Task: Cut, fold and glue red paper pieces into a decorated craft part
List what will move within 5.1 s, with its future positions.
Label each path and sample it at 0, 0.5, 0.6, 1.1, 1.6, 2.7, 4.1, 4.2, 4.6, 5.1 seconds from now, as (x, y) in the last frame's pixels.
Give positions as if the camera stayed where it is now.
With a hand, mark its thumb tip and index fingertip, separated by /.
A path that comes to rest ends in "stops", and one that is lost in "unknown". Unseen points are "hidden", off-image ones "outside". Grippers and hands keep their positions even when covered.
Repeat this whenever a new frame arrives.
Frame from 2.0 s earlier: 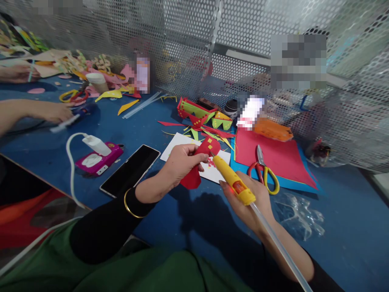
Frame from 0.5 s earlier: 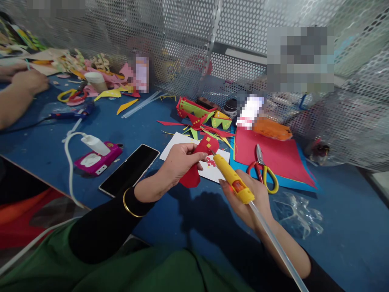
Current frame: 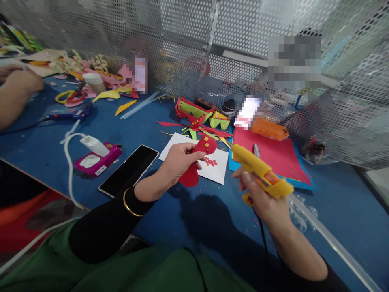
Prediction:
red paper cutout with yellow diamonds: (197, 157) (189, 146) (187, 145) (181, 140) (177, 137) (181, 140) (196, 159) (198, 159) (198, 162) (199, 163)
yellow hot glue gun: (260, 173) (318, 191) (309, 199) (306, 200) (310, 208) stops
small yellow paper diamond: hidden hidden hidden hidden hidden hidden (218, 150) (218, 151) (207, 161) (209, 159)
left hand: (208, 153)/(205, 156) (200, 142)/(195, 144) (198, 139)/(193, 142) (190, 133)/(186, 136) (185, 130)/(183, 133) (187, 133)/(186, 138) (202, 154)/(197, 148) (201, 158)/(200, 154) (203, 157)/(205, 157) (209, 157)/(207, 161)
right hand: (242, 170)/(239, 175) (306, 197)/(313, 197) (304, 206)/(309, 206) (301, 213)/(307, 209) (288, 181)/(294, 177) (196, 149)/(198, 154) (222, 151)/(219, 155) (223, 152)/(218, 156) (211, 166)/(205, 165) (213, 164)/(205, 163)

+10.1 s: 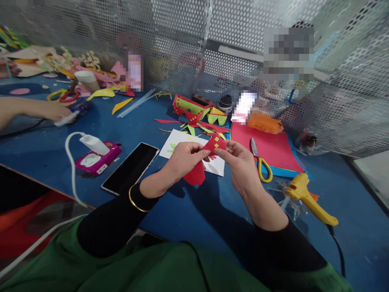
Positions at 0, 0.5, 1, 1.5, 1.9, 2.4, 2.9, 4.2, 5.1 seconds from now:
red paper cutout with yellow diamonds: (205, 156) (205, 154) (204, 155) (204, 155) (204, 155) (205, 156) (207, 160) (216, 142) (219, 149)
small yellow paper diamond: (214, 151) (216, 150) (217, 152) (216, 151) (216, 151) (217, 152) (219, 157) (230, 155) (224, 166)
left hand: (209, 151)/(210, 158) (209, 150)/(209, 158) (209, 151)/(209, 159) (209, 151)/(209, 159) (209, 151)/(209, 159) (210, 152)/(210, 160) (212, 156)/(211, 164) (204, 142)/(196, 132) (203, 142)/(202, 145)
right hand: (215, 148)/(221, 143) (218, 145)/(221, 144) (222, 144)/(222, 143) (219, 145)/(222, 143) (217, 146)/(220, 142) (220, 142)/(221, 142) (230, 138)/(230, 136) (237, 140)/(234, 140) (308, 202)/(306, 196)

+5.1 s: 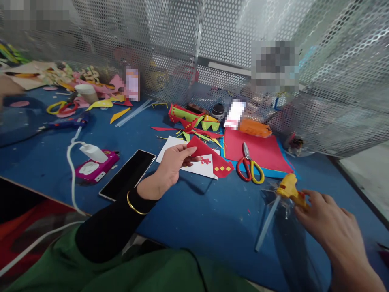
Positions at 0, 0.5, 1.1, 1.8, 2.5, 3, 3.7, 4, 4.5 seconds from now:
red paper cutout with yellow diamonds: (211, 153) (211, 153) (210, 151) (208, 150) (198, 148) stops
yellow hot glue gun: (292, 191) (292, 188) (272, 161) (240, 154) (222, 164) stops
right hand: (298, 201)/(296, 195) (293, 195)/(297, 189) (261, 164)/(253, 162) (229, 158)/(225, 155) (214, 167)/(218, 168) (213, 166)/(219, 168) (214, 165)/(221, 169) stops

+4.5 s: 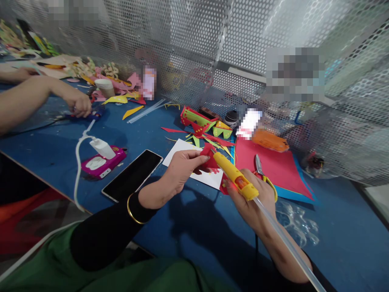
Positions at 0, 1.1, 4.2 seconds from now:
red paper cutout with yellow diamonds: (211, 158) (211, 159) (208, 143)
yellow hot glue gun: (236, 178) (236, 178) (304, 209)
left hand: (211, 157)/(212, 160) (212, 156)/(212, 159) (195, 136)/(190, 139)
right hand: (226, 179)/(235, 184) (227, 178)/(234, 184) (303, 216)/(306, 212)

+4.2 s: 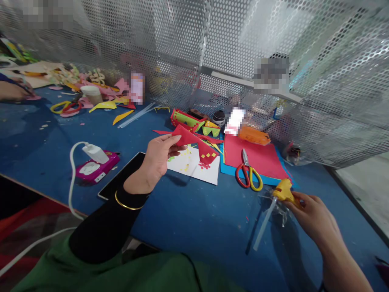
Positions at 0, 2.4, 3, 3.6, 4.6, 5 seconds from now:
red paper cutout with yellow diamonds: (196, 141) (190, 135) (212, 160) (212, 158) (207, 159) (206, 159)
small yellow paper diamond: (203, 156) (200, 148) (216, 179) (223, 182) hidden hidden
small yellow paper diamond: hidden hidden (224, 148) (213, 156) hidden hidden
left hand: (184, 136)/(180, 139) (175, 131)/(173, 135) (202, 153)/(202, 155) (205, 159)/(197, 152) (207, 162)/(205, 163) (207, 160)/(205, 163)

